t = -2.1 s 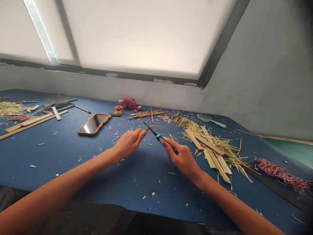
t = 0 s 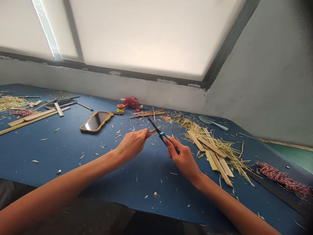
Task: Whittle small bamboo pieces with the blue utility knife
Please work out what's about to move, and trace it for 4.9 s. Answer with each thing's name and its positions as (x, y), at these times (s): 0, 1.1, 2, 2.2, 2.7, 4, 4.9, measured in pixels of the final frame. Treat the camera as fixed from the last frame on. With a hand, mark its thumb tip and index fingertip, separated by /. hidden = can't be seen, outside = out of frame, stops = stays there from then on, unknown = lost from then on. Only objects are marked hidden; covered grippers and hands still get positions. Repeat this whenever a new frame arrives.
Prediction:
small flat bamboo piece: (152, 132) (151, 125) (150, 124) (149, 124) (149, 125) (149, 128) (151, 128)
left hand: (150, 136)/(149, 139) (150, 129)/(151, 133) (147, 126)/(153, 127) (147, 125)/(153, 129) (147, 126)/(147, 130) (149, 130)/(146, 135) (150, 125)/(156, 136)
right hand: (167, 143)/(161, 139) (172, 144)/(167, 135) (173, 144)/(168, 134) (174, 145)/(169, 135) (171, 146)/(166, 137) (174, 144)/(168, 135) (174, 146)/(168, 135)

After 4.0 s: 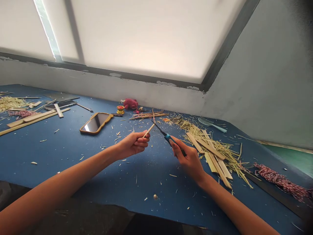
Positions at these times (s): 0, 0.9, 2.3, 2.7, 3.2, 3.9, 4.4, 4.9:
small flat bamboo piece: (149, 130) (151, 130) (149, 122) (149, 123) (146, 121) (142, 119) (149, 123) (148, 124)
left hand: (149, 132)/(146, 136) (150, 127)/(156, 138) (148, 127)/(151, 135) (148, 127)/(151, 136) (144, 126)/(145, 133) (144, 124)/(144, 133) (148, 129)/(148, 138) (146, 127)/(146, 136)

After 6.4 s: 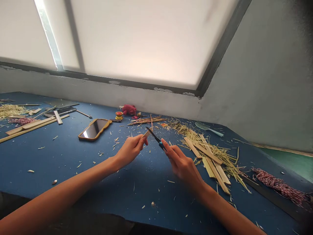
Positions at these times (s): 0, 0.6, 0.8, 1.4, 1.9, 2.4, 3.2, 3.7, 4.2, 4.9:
blue utility knife: (161, 144) (157, 148) (156, 149) (153, 150) (152, 150) (153, 151) (153, 152) (151, 152) (149, 150) (155, 141)
small flat bamboo piece: (147, 134) (144, 143) (144, 145) (143, 145) (142, 145) (142, 145) (143, 146) (142, 145) (142, 145) (140, 135)
left hand: (147, 138)/(147, 146) (143, 142)/(141, 144) (142, 143)/(140, 146) (142, 143)/(140, 145) (142, 143)/(140, 145) (142, 143)/(140, 145) (142, 144)/(141, 146) (141, 143)/(141, 147) (141, 142)/(141, 147) (138, 130)/(145, 141)
right hand: (168, 156)/(163, 140) (164, 156)/(157, 143) (163, 156)/(156, 144) (156, 157)/(153, 145) (157, 158)/(153, 146) (157, 159)/(154, 147) (157, 161)/(153, 148) (155, 160)/(152, 148) (153, 158)/(150, 146) (158, 150)/(157, 134)

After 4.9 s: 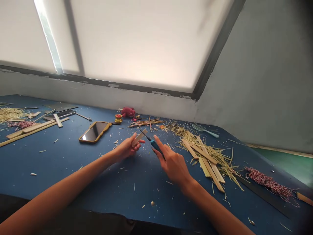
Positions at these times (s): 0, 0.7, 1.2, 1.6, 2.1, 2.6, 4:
blue utility knife: (154, 143) (166, 152) (165, 150) (174, 146) (163, 147) (164, 144) (162, 149)
small flat bamboo piece: (139, 137) (151, 147) (147, 141) (144, 138) (147, 143) stops
left hand: (138, 133)/(145, 143) (151, 153)/(147, 161) (149, 147)/(147, 152) (147, 141)/(146, 148) (149, 145)/(148, 152) (147, 144)/(147, 151) (150, 145)/(148, 150)
right hand: (157, 151)/(156, 136) (168, 156)/(166, 153) (169, 155)/(168, 150) (174, 153)/(173, 147) (168, 156)/(165, 149) (166, 153)/(164, 148) (168, 157)/(163, 146)

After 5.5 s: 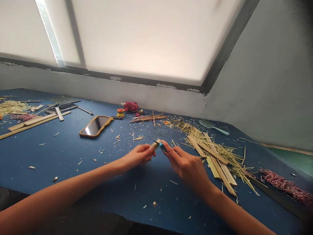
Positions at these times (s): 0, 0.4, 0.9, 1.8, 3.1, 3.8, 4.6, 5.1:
blue utility knife: (162, 146) (168, 144) (171, 146) (171, 147) (169, 151) (176, 141) (170, 139) (165, 146)
small flat bamboo piece: (155, 145) (147, 131) (150, 129) (152, 132) (158, 141) (155, 131) (148, 129) (147, 132)
left hand: (156, 144)/(154, 153) (149, 133)/(149, 141) (149, 135)/(152, 143) (149, 137)/(153, 147) (156, 147)/(154, 155) (146, 135)/(145, 139) (146, 134)/(150, 143) (145, 138)/(145, 149)
right hand: (169, 155)/(163, 140) (175, 154)/(170, 139) (178, 153)/(173, 140) (181, 153)/(174, 140) (178, 161)/(168, 144) (188, 145)/(181, 131) (175, 145)/(172, 146) (171, 151)/(167, 154)

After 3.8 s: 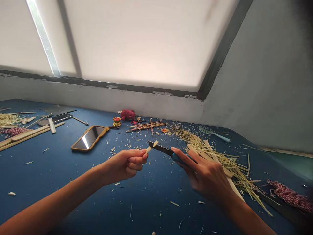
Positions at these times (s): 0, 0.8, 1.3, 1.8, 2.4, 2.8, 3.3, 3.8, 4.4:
blue utility knife: (175, 155) (168, 154) (163, 162) (162, 163) (162, 163) (159, 165) (165, 160) (175, 149) (168, 164)
small flat bamboo piece: (151, 148) (143, 144) (143, 147) (144, 148) (144, 149) (143, 153) (146, 155) (131, 144) (136, 153)
left hand: (141, 151)/(139, 157) (141, 150)/(146, 160) (140, 155)/(142, 166) (140, 156)/(143, 168) (140, 158)/(142, 168) (141, 163)/(141, 169) (143, 162)/(141, 174) (121, 149)/(115, 161) (135, 157)/(139, 171)
right hand: (188, 160)/(179, 145) (173, 162)/(170, 162) (169, 169)/(165, 171) (167, 170)/(165, 171) (166, 171)/(164, 173) (163, 172)/(163, 174) (170, 166)/(173, 167) (184, 155)/(187, 157) (173, 172)/(174, 173)

